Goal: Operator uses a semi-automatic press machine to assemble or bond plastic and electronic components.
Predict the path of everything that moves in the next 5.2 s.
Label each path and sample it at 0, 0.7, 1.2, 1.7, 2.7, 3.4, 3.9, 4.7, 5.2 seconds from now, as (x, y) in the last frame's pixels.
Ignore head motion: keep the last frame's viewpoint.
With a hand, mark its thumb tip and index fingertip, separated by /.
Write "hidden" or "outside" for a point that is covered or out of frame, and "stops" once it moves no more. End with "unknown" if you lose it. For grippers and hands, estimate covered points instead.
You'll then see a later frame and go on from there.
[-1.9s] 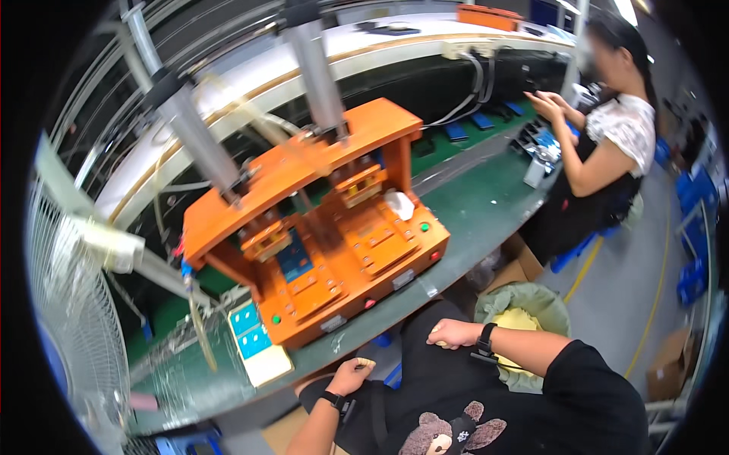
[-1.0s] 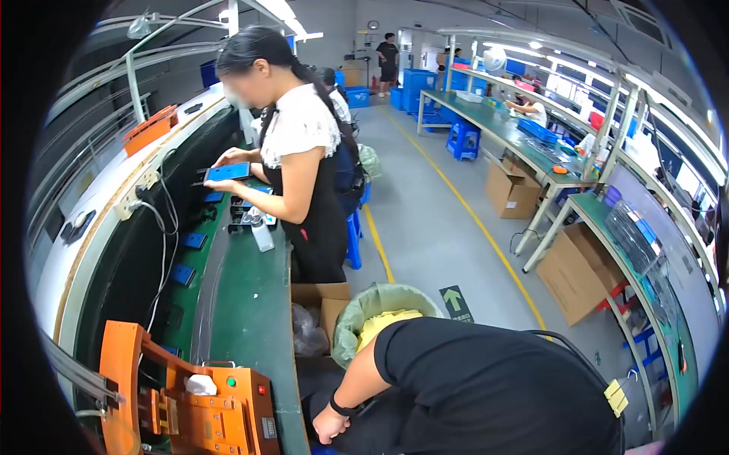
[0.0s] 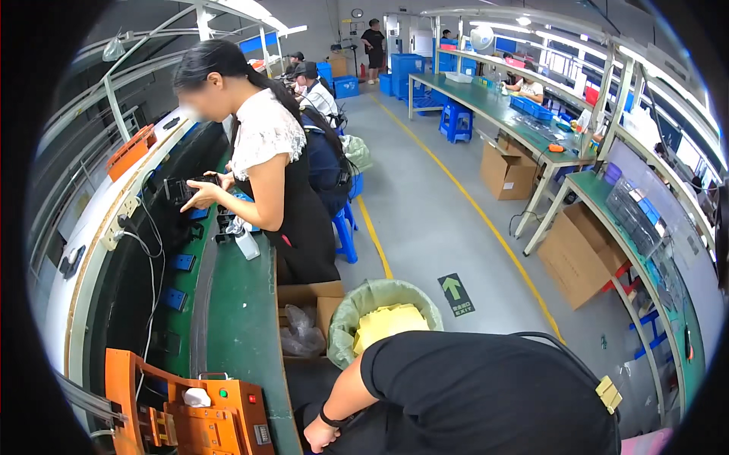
black plastic housing frame: hidden hidden hidden hidden hidden hidden (245, 332) outside outside
right hand: (319, 451)/(328, 446) (325, 443)/(330, 436) (327, 448)/(331, 439) (326, 441)/(332, 432) (200, 349)/(202, 342) (181, 340)/(182, 338) (297, 347)/(291, 354) outside outside

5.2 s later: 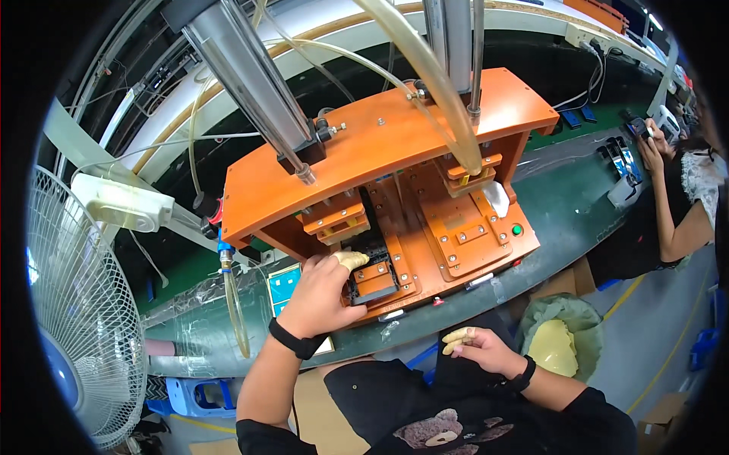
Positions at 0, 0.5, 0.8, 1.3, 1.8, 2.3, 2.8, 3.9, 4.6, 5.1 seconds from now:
black plastic housing frame: (370, 264) (364, 272) (364, 272) (364, 272) (364, 272) (364, 272) (521, 290) (538, 198) stops
black plastic housing frame: (565, 119) (565, 119) (565, 119) (565, 119) (565, 119) (565, 119) (565, 119) (511, 133) (523, 167) (464, 307)
blue adhesive film: (281, 308) (281, 308) (281, 308) (302, 310) (293, 313) (244, 379) (357, 311) (355, 253) (365, 233) (359, 236)
yellow backing sheet: (319, 344) (319, 344) (319, 344) (322, 338) (309, 329) (302, 334) stops
left hand: (357, 304)/(363, 263) (342, 336)/(324, 297) (339, 332)/(332, 305) (332, 324)/(316, 305) (280, 301)/(278, 299) (230, 385)/(226, 376) (317, 294)/(315, 278) (317, 231)/(317, 214) (340, 275)/(330, 252) (463, 413)/(460, 369)
right hand: (456, 349)/(445, 340) (441, 360)/(429, 352) (416, 367)/(404, 357) (356, 382)/(338, 369) (350, 377)/(330, 360) (390, 308)/(382, 284) (586, 269)/(573, 255) (512, 145)/(518, 127) (536, 141)/(530, 149) (506, 372)/(466, 349)

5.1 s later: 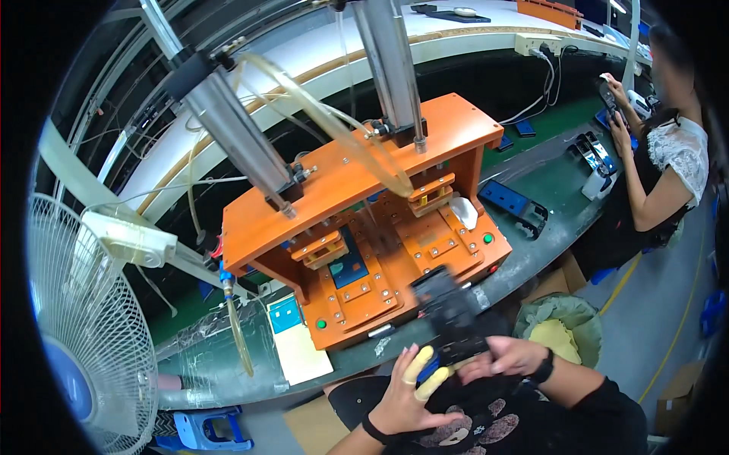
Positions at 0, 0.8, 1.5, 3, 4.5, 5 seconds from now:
black plastic housing frame: (450, 315) (356, 285) (356, 272) stops
blue adhesive film: (284, 314) (284, 314) (284, 314) (326, 418) (404, 372) (391, 376)
yellow backing sheet: (298, 348) (298, 348) (298, 348) (361, 446) (581, 349) (559, 335)
left hand: (460, 413)/(448, 369) (360, 311)/(357, 274) (350, 350)/(329, 322) (345, 421)/(336, 413) (386, 378)/(385, 374) (385, 376)/(385, 371)
right hand: (495, 368)/(455, 353) (436, 336)/(420, 337) (416, 364)/(407, 360) (356, 409)/(349, 405) (587, 353)/(584, 351) (486, 315)/(487, 295)

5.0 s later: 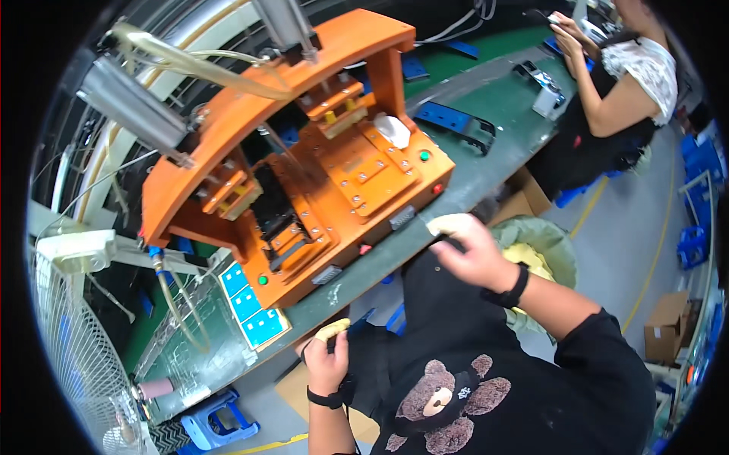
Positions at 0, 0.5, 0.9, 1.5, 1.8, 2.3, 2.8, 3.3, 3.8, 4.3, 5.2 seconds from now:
black plastic housing frame: (279, 218) (269, 206) (489, 128) (483, 99) stops
blue adhesive film: (347, 332) (304, 313) (288, 244) (272, 224) (274, 220) (275, 210) stops
left hand: (343, 332)/(342, 328) (280, 314)/(276, 303) (251, 225)/(248, 214) (236, 213)/(233, 204) (239, 207)/(235, 199) (251, 204)/(242, 188) (269, 221)/(256, 211) (380, 335)/(381, 329) (355, 304)/(358, 301) (346, 301)/(354, 299) (355, 304)/(355, 300)
right hand: (439, 249)/(436, 226) (300, 242)/(289, 236) (551, 148)/(540, 144) (519, 124)/(515, 131) (516, 141)/(514, 143) (463, 243)/(457, 251) (433, 254)/(431, 266) (418, 250)/(419, 267) (414, 246)/(416, 270) (417, 243)/(419, 267) (421, 250)/(420, 258)

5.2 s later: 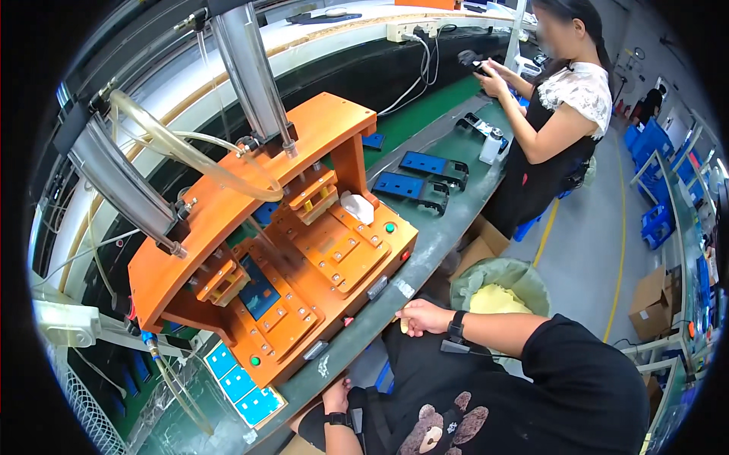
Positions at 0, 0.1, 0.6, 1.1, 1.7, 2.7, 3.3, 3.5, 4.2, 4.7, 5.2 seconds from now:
left hand: (341, 374)/(340, 370) (338, 373)/(339, 370) (338, 373)/(339, 369) (338, 373)/(339, 368) (344, 372)/(343, 367) (354, 386)/(357, 380) (295, 372)/(311, 383) stops
right hand: (397, 314)/(397, 320) (397, 313)/(398, 320) (399, 310)/(399, 318) (399, 309)/(401, 318) (398, 312)/(399, 319) (394, 319)/(391, 325) (400, 313)/(406, 322) (403, 313)/(416, 322) (385, 300)/(382, 300) (346, 351)/(346, 349) (333, 367)/(334, 363)

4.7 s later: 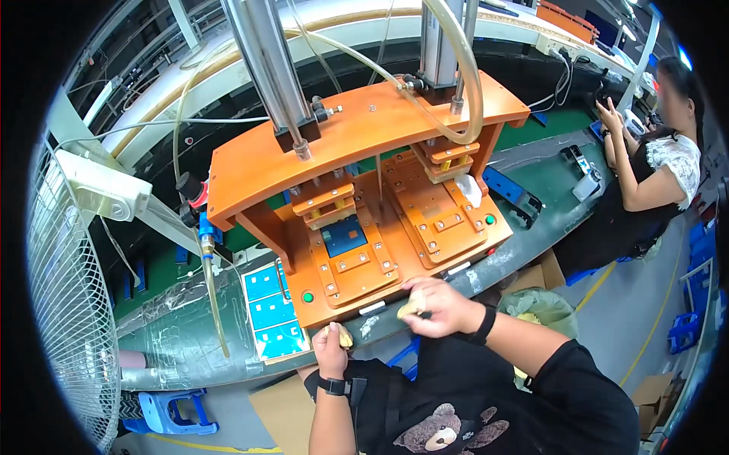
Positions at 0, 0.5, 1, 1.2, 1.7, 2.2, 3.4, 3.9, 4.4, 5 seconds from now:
left hand: (331, 322)/(342, 338) (332, 324)/(343, 338) (333, 324)/(344, 337) (332, 323)/(344, 336) (326, 323)/(337, 330) (326, 322)/(336, 332) (324, 319)/(336, 330) (325, 320)/(338, 330) (323, 321)/(335, 332) (317, 321)/(328, 329)
right hand: (408, 320)/(408, 318) (387, 331)/(389, 328) (464, 285)/(466, 286) (441, 313)/(440, 314) (387, 332)/(403, 326) (459, 284)/(467, 286) (440, 302)/(444, 300) (384, 330)/(388, 326) (437, 302)/(441, 300) (465, 283)/(468, 283)

